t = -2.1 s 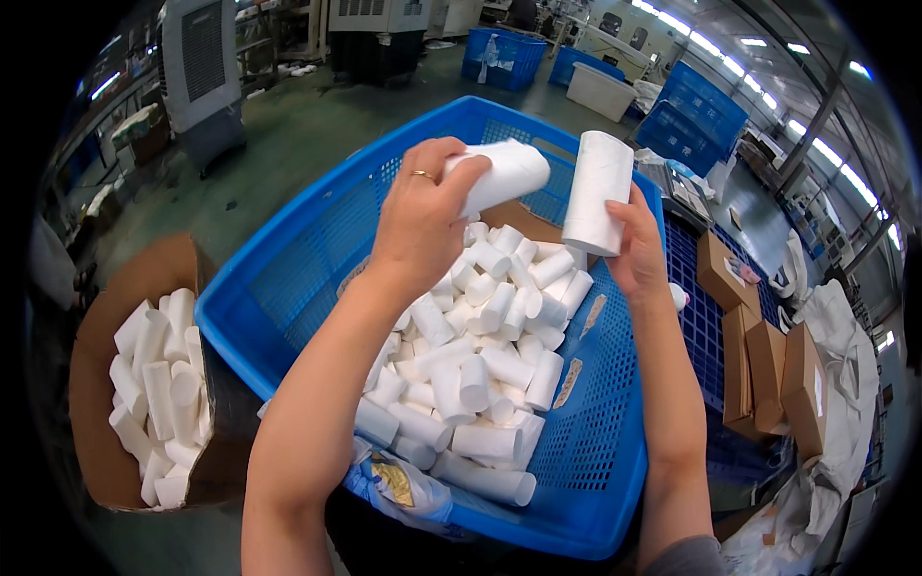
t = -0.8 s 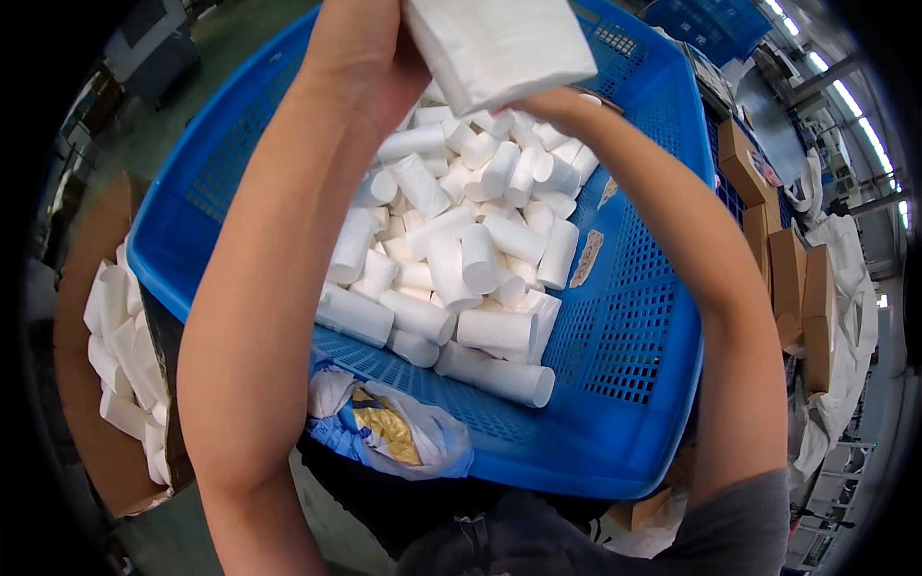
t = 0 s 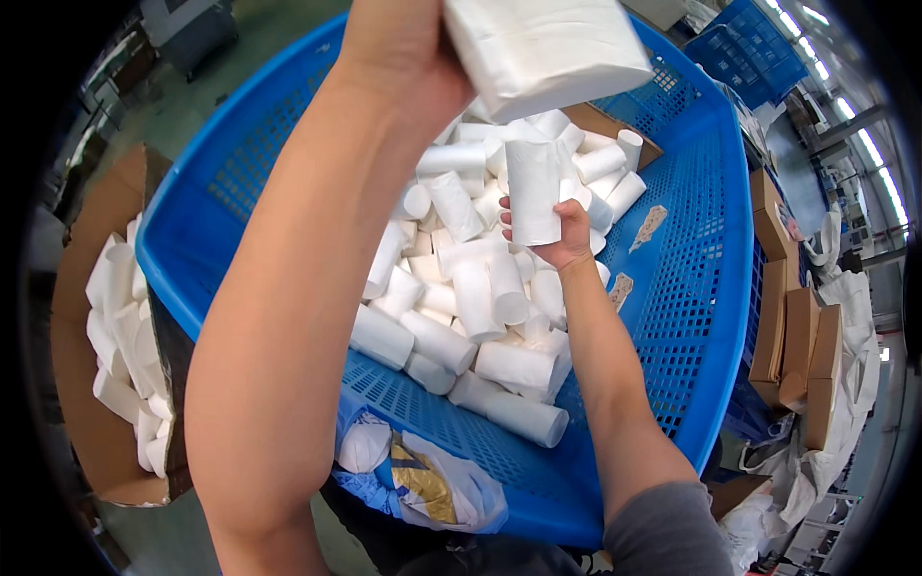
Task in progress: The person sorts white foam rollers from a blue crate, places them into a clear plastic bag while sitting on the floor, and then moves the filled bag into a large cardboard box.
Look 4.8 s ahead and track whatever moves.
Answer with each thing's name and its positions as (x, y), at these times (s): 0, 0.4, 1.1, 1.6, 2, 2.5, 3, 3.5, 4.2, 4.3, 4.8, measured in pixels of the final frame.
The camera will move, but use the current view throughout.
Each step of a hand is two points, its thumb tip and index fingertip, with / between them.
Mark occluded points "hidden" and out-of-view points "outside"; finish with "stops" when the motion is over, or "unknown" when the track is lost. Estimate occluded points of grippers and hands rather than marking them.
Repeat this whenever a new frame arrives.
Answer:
white roll: (545, 46) (482, 29) outside outside outside hidden hidden hidden hidden hidden hidden
white roll: (533, 192) outside outside outside hidden hidden hidden hidden hidden hidden hidden
white roll: (587, 304) (587, 304) (587, 304) (575, 275) (552, 122) hidden hidden hidden hidden hidden hidden
right hand: (562, 204)/(510, 185) (634, 50)/(622, 24) (579, 102)/(584, 112) (564, 274)/(600, 256) (578, 141)/(552, 104) unknown

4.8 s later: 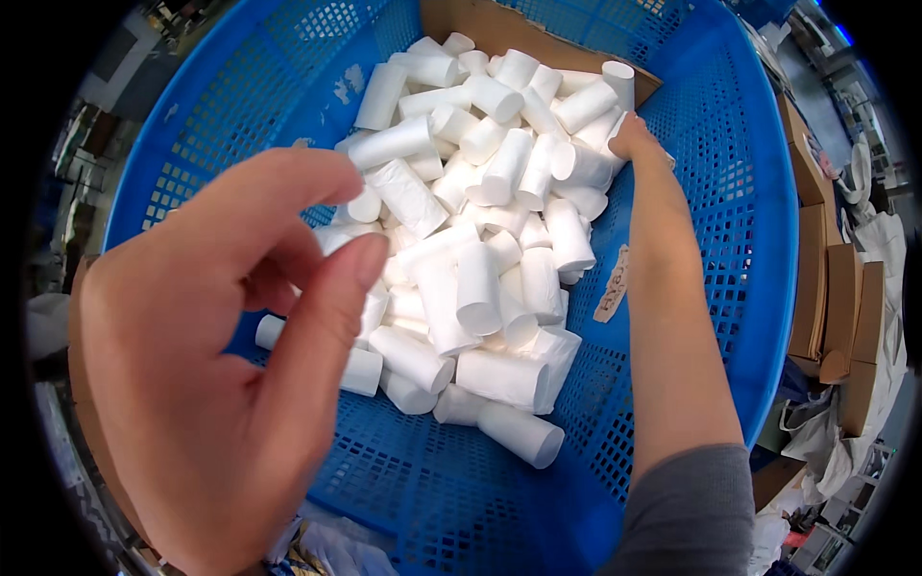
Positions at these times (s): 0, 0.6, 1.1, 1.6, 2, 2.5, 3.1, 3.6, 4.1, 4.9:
white roll: hidden (611, 142) (496, 93) (324, 199) (311, 136) (261, 82) (223, 103) (237, 124) (208, 72) (161, 101)
white roll: (478, 288) (478, 288) (478, 288) (478, 288) (471, 285) (399, 259) hidden hidden hidden hidden
white roll: hidden hidden hidden hidden hidden (498, 320) (498, 320) (498, 320) (490, 262) (385, 21)
left hand: (342, 235)/(322, 181) (320, 221)/(298, 160) (292, 120)/(272, 103) (387, 213)/(400, 65) (347, 82)/(358, 37) unknown
right hand: (622, 137)/(632, 121) (610, 157)/(618, 138) (502, 43)/(509, 60) (479, 100)/(462, 141) (495, 330)/(467, 292) (488, 210)/(438, 182) (511, 164)/(529, 152) (524, 283)/(520, 249) (535, 213)/(520, 213) (576, 169)/(530, 4)

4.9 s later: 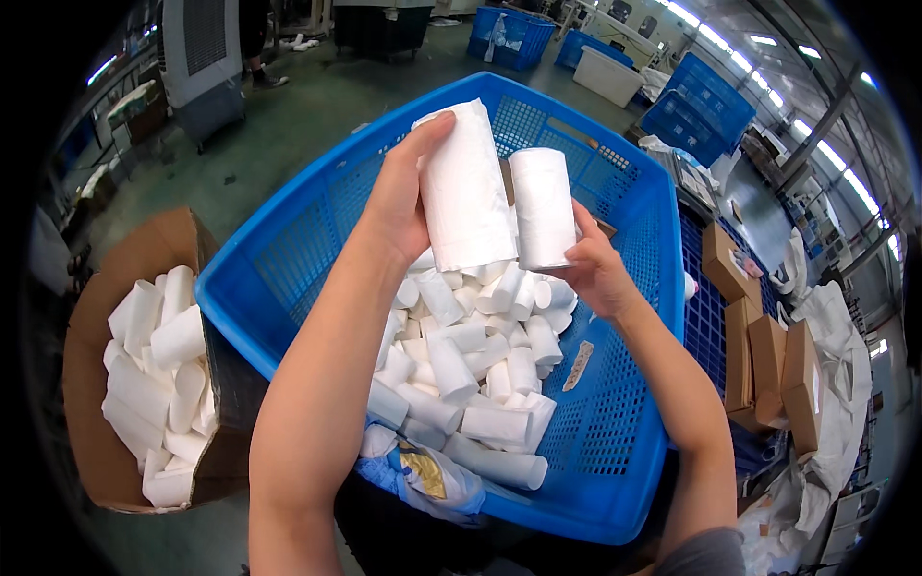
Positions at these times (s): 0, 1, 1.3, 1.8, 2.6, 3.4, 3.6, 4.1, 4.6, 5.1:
white roll: (465, 184) (467, 268) (468, 257) (461, 202) (450, 182) (460, 185) (461, 186) (463, 196) (459, 208) (452, 205)
white roll: (494, 425) (491, 424) (478, 392) (450, 384) (492, 312) (552, 347) (553, 348) (552, 381) (526, 400) (516, 400)
left hand: (455, 111)/(473, 128) (548, 167)/(536, 167) (539, 158)/(527, 157) (488, 111)/(504, 137) (466, 113)/(464, 132) (479, 120)/(473, 141) (481, 122)/(474, 141) (487, 133)/(476, 148) (481, 142)/(471, 156) (474, 144)/(466, 158)
right hand: (571, 252)/(556, 196) (512, 449)/(499, 411) (509, 397)/(493, 375) (478, 389)/(453, 353) (537, 315)/(504, 269) (584, 307)/(586, 295) (587, 305)/(593, 295) (534, 369)/(515, 371) (527, 384)/(498, 371) (522, 396)/(487, 375)

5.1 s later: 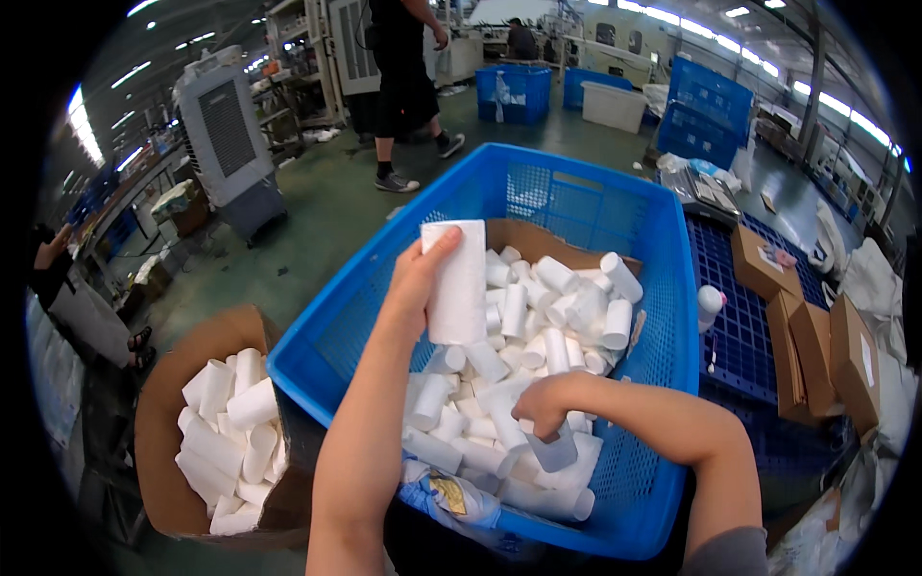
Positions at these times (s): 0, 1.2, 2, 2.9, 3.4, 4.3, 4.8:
large blue plastic crate: (504, 353) (504, 353) (504, 353) (504, 353) (493, 355) (486, 359) (492, 386)
left hand: (458, 231)/(461, 240) (468, 234)/(465, 238) (465, 232)/(453, 230) (496, 529)/(471, 508) (558, 555)/(510, 542) (468, 538)/(430, 500) (469, 529)/(465, 490)
right hand: (555, 435)/(525, 421) (549, 460)/(537, 440) (536, 339)/(523, 304) (565, 268)/(562, 257) (584, 285)/(581, 274) (619, 360)/(631, 342) (619, 406)/(626, 366)

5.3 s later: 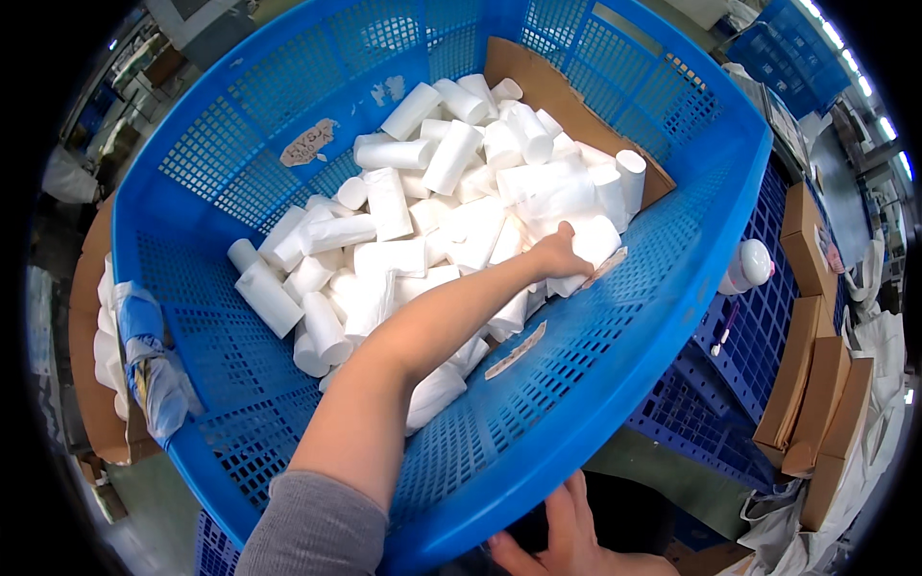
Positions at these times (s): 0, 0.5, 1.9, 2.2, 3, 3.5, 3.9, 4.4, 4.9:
large blue plastic crate: (432, 259) (463, 245) (402, 235) (411, 232) (492, 214) (486, 206) (468, 202) (443, 202) (410, 234)
pair of white rolls: (583, 252) (577, 156) hidden (75, 306) hidden hidden hidden hidden hidden
white roll: (630, 180) (630, 180) hidden hidden (630, 186) (626, 127) (566, 120) (540, 123) (177, 71)
white roll: hidden hidden hidden hidden (549, 115) (549, 115) (524, 104) (518, 99) (172, 30)
left hand: (593, 259)/(571, 244) (588, 186)/(584, 163) unknown
right hand: (494, 534)/(537, 464) (509, 532)/(523, 475) (503, 459)/(499, 432) (492, 463)/(486, 439) (531, 496)/(522, 477) (530, 502)/(520, 479) (510, 514)/(499, 493) (510, 479)/(503, 472) (521, 443)/(521, 421)

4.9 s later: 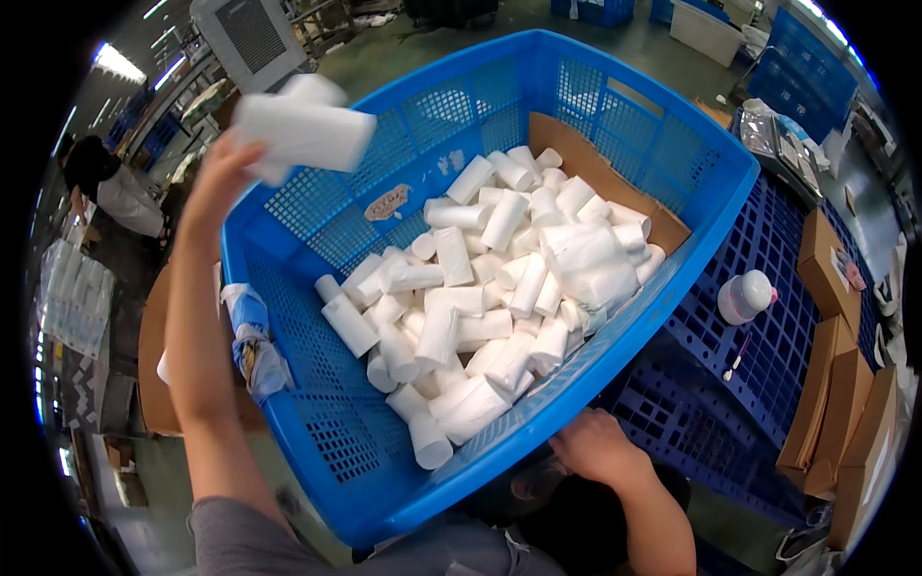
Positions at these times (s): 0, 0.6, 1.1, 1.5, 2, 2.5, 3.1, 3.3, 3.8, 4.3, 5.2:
large blue plastic crate: (475, 281) (483, 285) (501, 269) (488, 263) (474, 269) (478, 275) (488, 276) (498, 276) (486, 286) (482, 299) (477, 294)
white roll: (503, 222) (503, 222) (512, 216) (481, 179) (412, 180) (251, 222) hidden hidden hidden hidden hidden
clear plastic bag: (589, 265) (589, 265) (589, 265) (589, 265) (589, 265) (589, 265) (589, 265) (589, 265) (592, 265) (562, 249) (393, 124)
left hand: (254, 154)/(263, 140) (387, 193)/(381, 174) (512, 243)/(495, 216) (480, 218)/(480, 183) (407, 238)/(472, 148) (254, 251)/(320, 208) (538, 258)/(521, 255) (596, 280)/(582, 298) (614, 315)/(598, 319) (570, 175)/(571, 194) (482, 298)/(463, 291)
right hand: (553, 444)/(554, 426) (546, 464)/(548, 451) (539, 451)/(533, 448) (545, 454)/(545, 445) (534, 429)/(538, 421) (545, 436)/(547, 421) (544, 456)/(540, 441) (545, 450)/(538, 434) (540, 448)/(533, 434) (530, 440)/(524, 427) (559, 431)/(561, 424)

